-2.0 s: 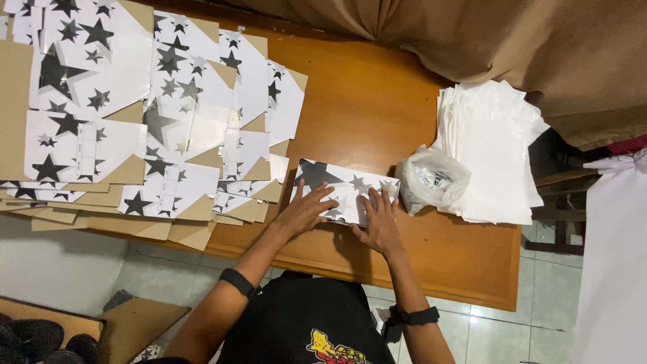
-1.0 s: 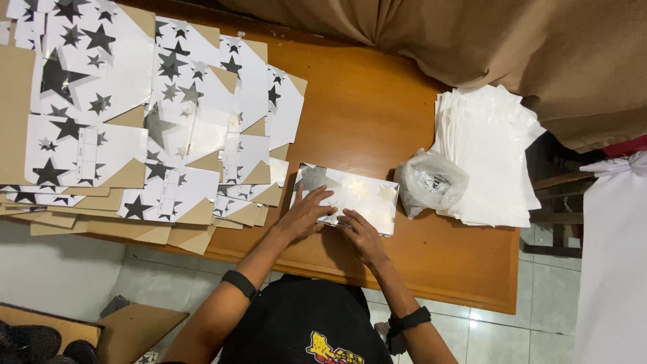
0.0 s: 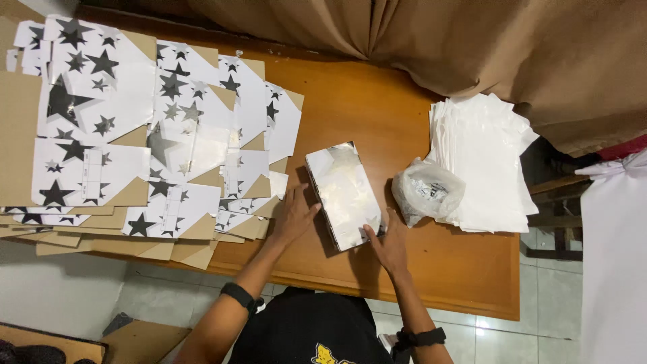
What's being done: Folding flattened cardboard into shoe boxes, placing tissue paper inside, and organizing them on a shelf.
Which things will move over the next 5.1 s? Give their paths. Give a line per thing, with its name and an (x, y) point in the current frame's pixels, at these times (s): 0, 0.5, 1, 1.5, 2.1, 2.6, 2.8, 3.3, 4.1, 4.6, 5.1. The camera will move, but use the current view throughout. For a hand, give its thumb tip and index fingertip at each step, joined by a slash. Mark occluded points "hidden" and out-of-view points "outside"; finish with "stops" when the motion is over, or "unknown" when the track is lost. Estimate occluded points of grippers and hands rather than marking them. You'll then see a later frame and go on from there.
white shoe box with black stars: (344, 195) (356, 190) (285, 252) outside hidden hidden hidden hidden hidden hidden hidden
left hand: (320, 204)/(305, 185) (346, 252)/(323, 202) (279, 328)/(228, 290) outside unknown
right hand: (368, 228)/(388, 210) (375, 240)/(391, 204) (336, 300)/(356, 250) outside unknown

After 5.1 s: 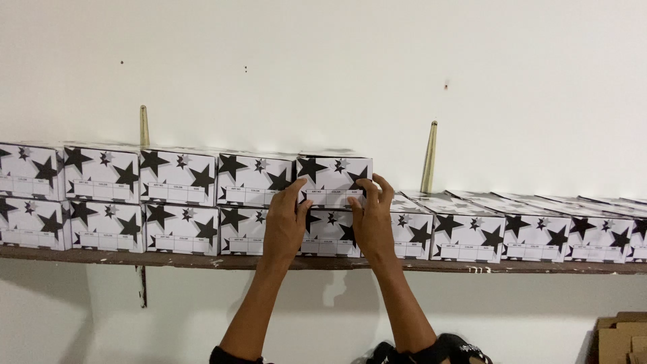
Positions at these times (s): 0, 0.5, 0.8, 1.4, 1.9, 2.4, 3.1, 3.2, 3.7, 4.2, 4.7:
left hand: (311, 200)/(305, 181) (315, 226)/(305, 204) (318, 312)/(312, 291) outside outside outside outside outside outside outside outside
right hand: (350, 196)/(359, 181) (341, 222)/(349, 201) (353, 294)/(363, 266) outside outside outside outside outside outside outside outside

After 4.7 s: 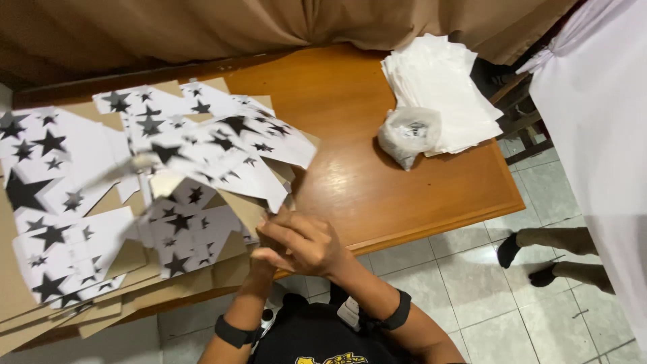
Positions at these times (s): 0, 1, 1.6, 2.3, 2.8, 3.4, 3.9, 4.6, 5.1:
white shoe box with black stars: (227, 167) (388, 202) (349, 208) (351, 200) (355, 194) (353, 199) (346, 194) (348, 193) (344, 188)
left hand: (268, 211)/(277, 201) (349, 197)/(336, 175) (322, 191)/(314, 168) (359, 235)/(323, 200) (371, 220)/(332, 188) (362, 223)/(337, 188) (371, 217)/(332, 187) (355, 205)/(333, 182) (352, 204)/(327, 178)
right hand: (259, 246)/(267, 223) (445, 173)/(441, 157) (375, 187)/(380, 160) (361, 180)/(362, 141) (349, 191)/(359, 165) (354, 193)/(358, 146) (368, 219)/(359, 167) (371, 223)/(357, 185) (383, 232)/(374, 220)

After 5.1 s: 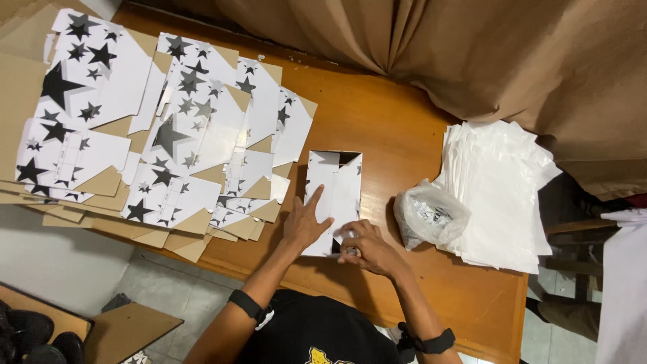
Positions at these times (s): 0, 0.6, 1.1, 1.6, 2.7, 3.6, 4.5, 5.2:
white shoe box with black stars: (333, 203) (331, 208) (326, 215) (329, 228) (330, 236) (332, 235) (333, 229) (349, 186)
left hand: (331, 222)/(320, 185) (334, 214)/(316, 177) (334, 220)/(309, 185) (298, 198)/(282, 179) (319, 227)/(293, 190) (321, 221)/(290, 189) (319, 193)/(302, 177) (306, 208)/(287, 183)
right hand: (340, 268)/(341, 251) (342, 236)/(347, 231) (342, 239)/(348, 221) (351, 241)/(359, 217) (317, 207)/(333, 183) (322, 217)/(337, 191) (365, 242)/(382, 231) (376, 232)/(411, 209)

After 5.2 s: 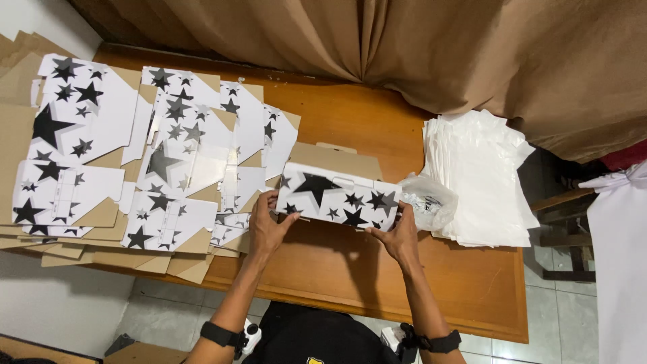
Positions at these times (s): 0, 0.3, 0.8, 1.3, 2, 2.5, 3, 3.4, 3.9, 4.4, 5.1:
white tissue paper sheet: hidden hidden hidden hidden (460, 179) (460, 179) (460, 179) (469, 176) (500, 176) (430, 210) (340, 228)
left hand: (298, 215)/(277, 193) (300, 232)/(271, 200) (295, 231)/(278, 206) (292, 231)/(283, 214) (363, 286)/(363, 254) (443, 260)/(438, 234) (455, 220)/(453, 206) (453, 225)/(454, 210) (495, 204)/(479, 181) (401, 226)/(395, 210) (293, 224)/(286, 221)
right hand: (367, 228)/(396, 203) (368, 227)/(390, 226) (361, 239)/(387, 206) (364, 250)/(388, 227) (390, 294)/(420, 274) (459, 265)/(477, 248) (468, 219)/(466, 203) (470, 221)/(464, 214) (499, 206)/(495, 204) (406, 223)/(397, 215) (389, 240)/(408, 229)

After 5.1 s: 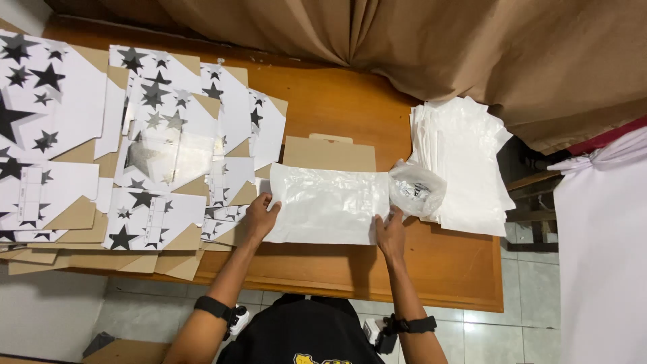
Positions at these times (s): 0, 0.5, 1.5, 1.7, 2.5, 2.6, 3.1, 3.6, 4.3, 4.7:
white tissue paper sheet: (328, 206) (331, 212) (323, 221) (322, 221) (333, 205) stops
left hand: (280, 203)/(272, 200) (279, 209)/(275, 206) (299, 225)/(307, 206) (297, 227)/(304, 206) (330, 209)/(329, 201) (346, 203)/(344, 196) (390, 185)/(391, 178) (394, 181)/(395, 171) (398, 193)/(398, 182) (398, 191)/(397, 175)
right hand: (376, 217)/(395, 207) (390, 214)/(393, 217) (345, 224)/(336, 207) (342, 224)/(336, 203) (372, 213)/(370, 199) (387, 210)/(386, 198) (409, 187)/(407, 181) (404, 180)/(403, 177) (413, 183)/(415, 182) (409, 187)/(413, 188)

